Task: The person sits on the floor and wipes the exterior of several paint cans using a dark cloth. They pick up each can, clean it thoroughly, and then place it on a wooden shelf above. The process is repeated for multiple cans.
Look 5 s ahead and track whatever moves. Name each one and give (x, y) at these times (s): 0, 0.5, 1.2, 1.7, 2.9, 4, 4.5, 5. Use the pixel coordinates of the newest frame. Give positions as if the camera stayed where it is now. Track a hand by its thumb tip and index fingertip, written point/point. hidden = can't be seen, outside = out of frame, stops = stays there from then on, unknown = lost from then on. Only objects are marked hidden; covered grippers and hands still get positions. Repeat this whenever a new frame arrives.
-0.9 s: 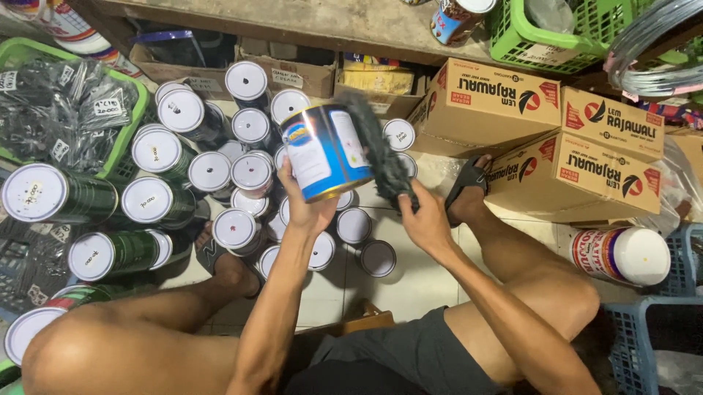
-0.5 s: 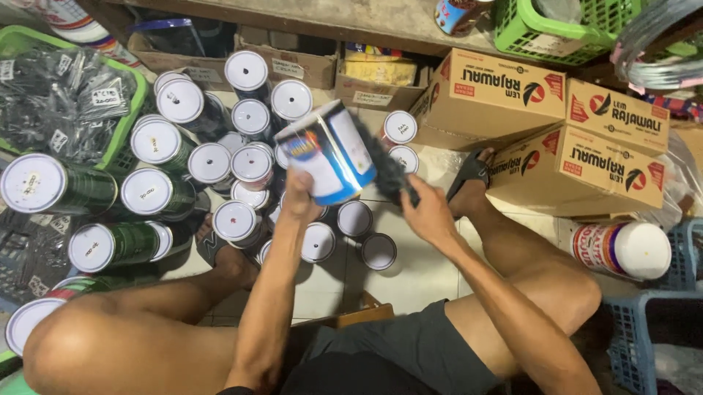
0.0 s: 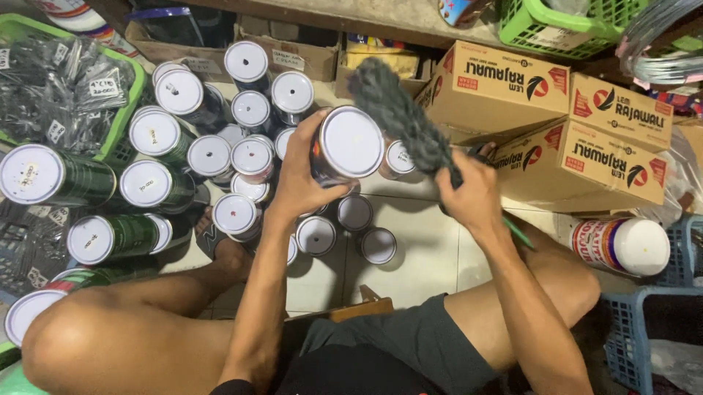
blue paint can with white lid: (345, 147) (338, 145) (361, 142) (353, 166) (342, 166) (297, 159) stops
dark fluffy duster with green handle: (408, 123) (405, 161) hidden hidden (403, 203) (367, 139) (372, 124) (380, 127)
left hand: (359, 183)/(322, 113) (353, 189)/(313, 106) (352, 158)/(320, 89) (328, 168)/(338, 127) (358, 221)/(322, 116) (246, 165)/(288, 130) (240, 163)/(285, 124) (256, 173)/(283, 108)
right hand: (440, 174)/(445, 173) (419, 190)/(421, 176) (387, 135)/(388, 110) (404, 133)/(359, 116) (401, 217)/(415, 193) (407, 177)/(402, 167) (410, 179)/(403, 175) (408, 189)/(406, 184)

